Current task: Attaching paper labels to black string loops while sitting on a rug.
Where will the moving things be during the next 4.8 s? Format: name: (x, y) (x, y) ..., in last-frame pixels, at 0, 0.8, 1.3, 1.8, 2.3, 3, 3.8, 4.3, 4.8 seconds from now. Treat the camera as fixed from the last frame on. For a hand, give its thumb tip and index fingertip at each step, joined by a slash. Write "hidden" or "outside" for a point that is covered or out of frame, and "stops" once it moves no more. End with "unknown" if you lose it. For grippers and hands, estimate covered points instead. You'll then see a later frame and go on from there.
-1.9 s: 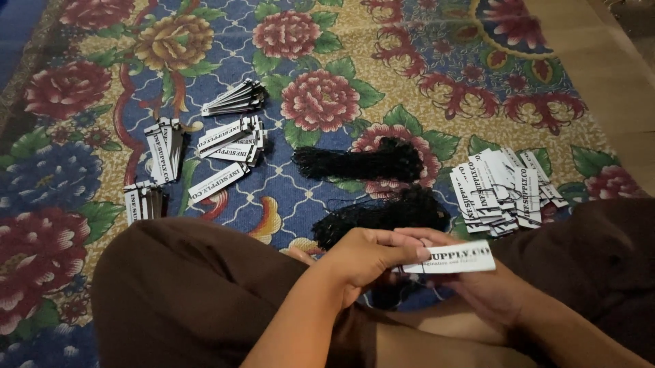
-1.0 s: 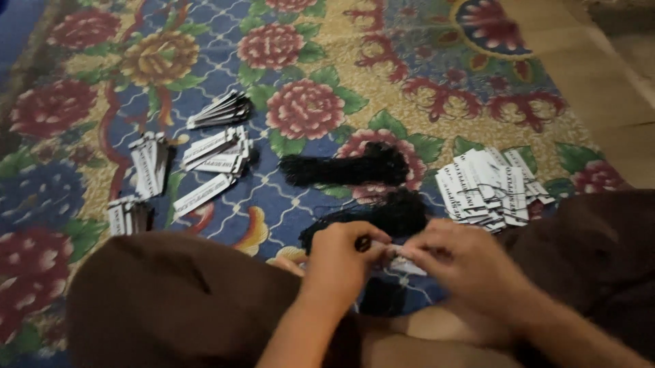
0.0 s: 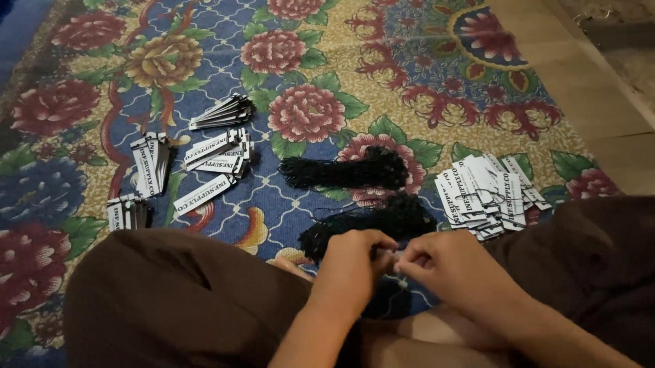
white printed paper label: (397, 260) (421, 249) (420, 232) (487, 186) hidden hidden hidden hidden hidden
white printed paper label: (203, 194) (203, 194) (203, 194) (203, 194) (203, 181) (204, 161) (377, 254) (371, 264) (418, 254)
left hand: (386, 261)/(392, 249) (399, 259)/(400, 253) (399, 267)/(388, 267) (376, 250)/(373, 247) (213, 203)/(206, 195) (205, 172)/(193, 159) (351, 254)/(358, 245) (369, 244)/(378, 248) (390, 258)/(395, 251)
right hand: (408, 270)/(409, 271) (425, 251)/(425, 237) (424, 235)/(424, 222) (488, 200)/(502, 181) (461, 200)/(465, 176) (434, 227)/(434, 216) (432, 222)/(434, 217) (379, 260)/(378, 252) (421, 267)/(407, 263)

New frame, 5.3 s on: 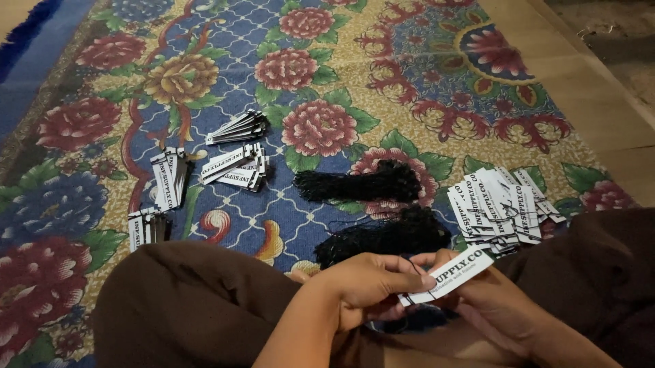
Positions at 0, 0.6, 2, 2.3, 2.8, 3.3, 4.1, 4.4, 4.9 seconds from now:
white printed paper label: (447, 276) (457, 278) (442, 229) (399, 228) (426, 227) (501, 196) hidden hidden hidden
white printed paper label: hidden hidden hidden hidden hidden hidden hidden (231, 150) (256, 170)
left hand: (425, 285)/(415, 286) (429, 278)/(427, 279) (413, 236)/(417, 227) (383, 235)/(382, 233) (400, 248)/(407, 240) (392, 251)/(396, 245) (245, 186)/(250, 172) (233, 170)/(237, 170) (250, 171)/(246, 153)
right hand: (440, 287)/(421, 264) (430, 286)/(412, 239) (437, 255)/(423, 264) (409, 251)/(395, 261) (423, 247)/(413, 251) (513, 216)/(539, 221) (424, 244)/(423, 234) (412, 258)/(406, 249) (408, 271)/(401, 262)

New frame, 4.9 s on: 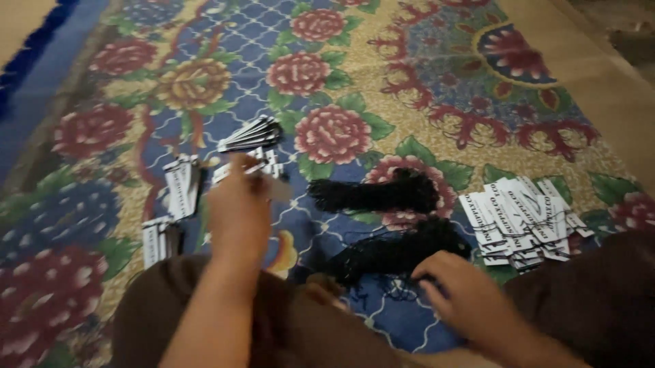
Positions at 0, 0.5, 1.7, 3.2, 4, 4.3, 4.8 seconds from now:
white printed paper label: (266, 185) (393, 239) (378, 224) (451, 314) (421, 258) (444, 261) (447, 276)
left hand: (260, 186)/(255, 167) (367, 236)/(371, 229) (356, 233)/(359, 216) (418, 299)/(431, 299) (402, 258)/(400, 252) (416, 263)/(414, 252) (427, 281)/(426, 272)
right hand: (427, 290)/(419, 280) (448, 271)/(442, 263) (413, 293)/(412, 284) (449, 258)/(448, 254) (420, 312)/(415, 298) (440, 277)/(434, 264) (435, 288)/(433, 278)

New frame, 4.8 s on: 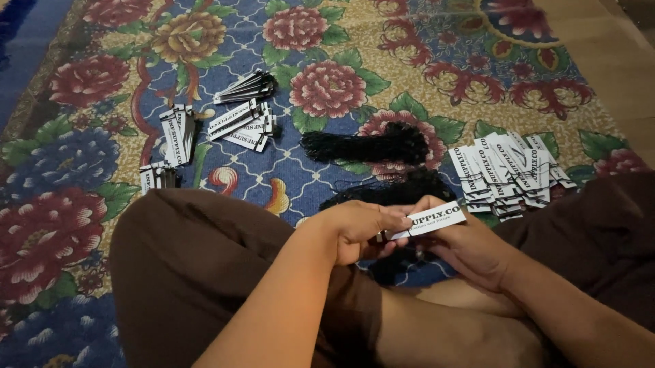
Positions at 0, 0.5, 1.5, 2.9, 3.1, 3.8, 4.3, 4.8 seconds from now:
white printed paper label: (425, 221) (434, 218) (417, 244) (406, 217) (422, 212) (419, 200) (416, 209) (469, 170)
left hand: (406, 225)/(406, 219) (408, 220)/(410, 219) (398, 233)/(404, 223) (408, 222)/(408, 214) (409, 226)/(405, 223) (415, 211)/(410, 206) (408, 217)/(409, 216) (398, 213)/(405, 215)
right hand: (412, 230)/(411, 221) (419, 227)/(402, 209) (422, 209)/(414, 206) (423, 220)/(418, 221) (418, 221)/(418, 224) (421, 218)/(422, 216) (423, 218)/(423, 218) (484, 177)/(482, 178)

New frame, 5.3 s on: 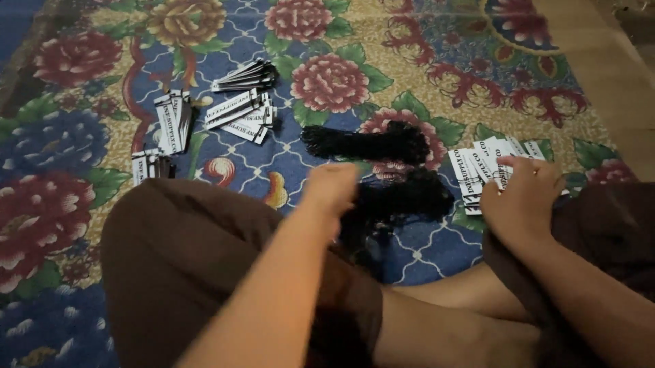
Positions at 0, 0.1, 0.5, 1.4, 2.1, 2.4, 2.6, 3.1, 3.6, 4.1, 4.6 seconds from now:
white printed paper label: (245, 130) (245, 130) (245, 130) (295, 137) (309, 137) (321, 137) (336, 132) (404, 224) (410, 207) (432, 203) (456, 212)
left hand: (358, 170)/(363, 178) (320, 164)/(318, 174) (291, 164)/(267, 148) (276, 137)/(277, 127) (322, 135)/(308, 150) (334, 140)/(317, 156) (344, 139)/(333, 147) (389, 202)/(389, 189) (390, 213)/(389, 212) (401, 200)/(399, 201) (424, 219)/(413, 221)
right hand: (496, 186)/(502, 163) (490, 187)/(493, 164) (482, 190)/(476, 171) (478, 189)/(471, 167) (402, 229)/(404, 223) (391, 235)/(389, 227) (389, 240)/(388, 232) (440, 199)/(439, 195) (412, 232)/(412, 226) (433, 224)/(420, 215) (441, 218)/(424, 209)

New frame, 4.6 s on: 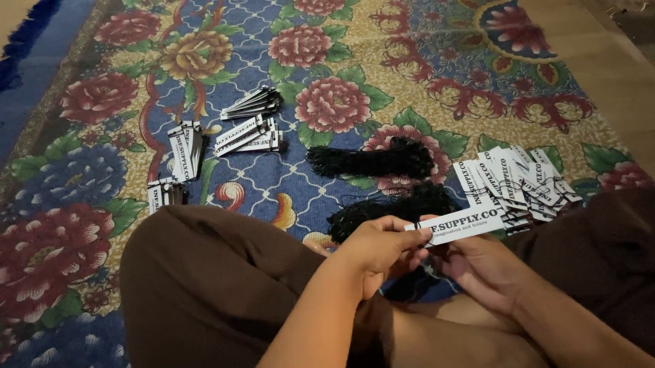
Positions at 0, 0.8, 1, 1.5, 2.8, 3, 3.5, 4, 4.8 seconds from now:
white printed paper label: (455, 225) (403, 192) (409, 227) (470, 252) (444, 225) (444, 219) (445, 185) (504, 170) hidden
left hand: (424, 233)/(415, 235) (384, 206)/(380, 204) (399, 235)/(402, 232) (435, 246)/(430, 249) (420, 230)/(414, 228) (420, 228)/(416, 229) (422, 232)/(419, 227) (412, 231)/(413, 227) (273, 176)/(265, 161)
right hand: (442, 231)/(426, 222) (422, 236)/(404, 239) (423, 249)/(413, 244) (454, 232)/(447, 232) (429, 244)/(415, 244) (429, 239)/(417, 237) (459, 216)/(458, 214) (517, 189)/(519, 181) (473, 195)/(468, 185)

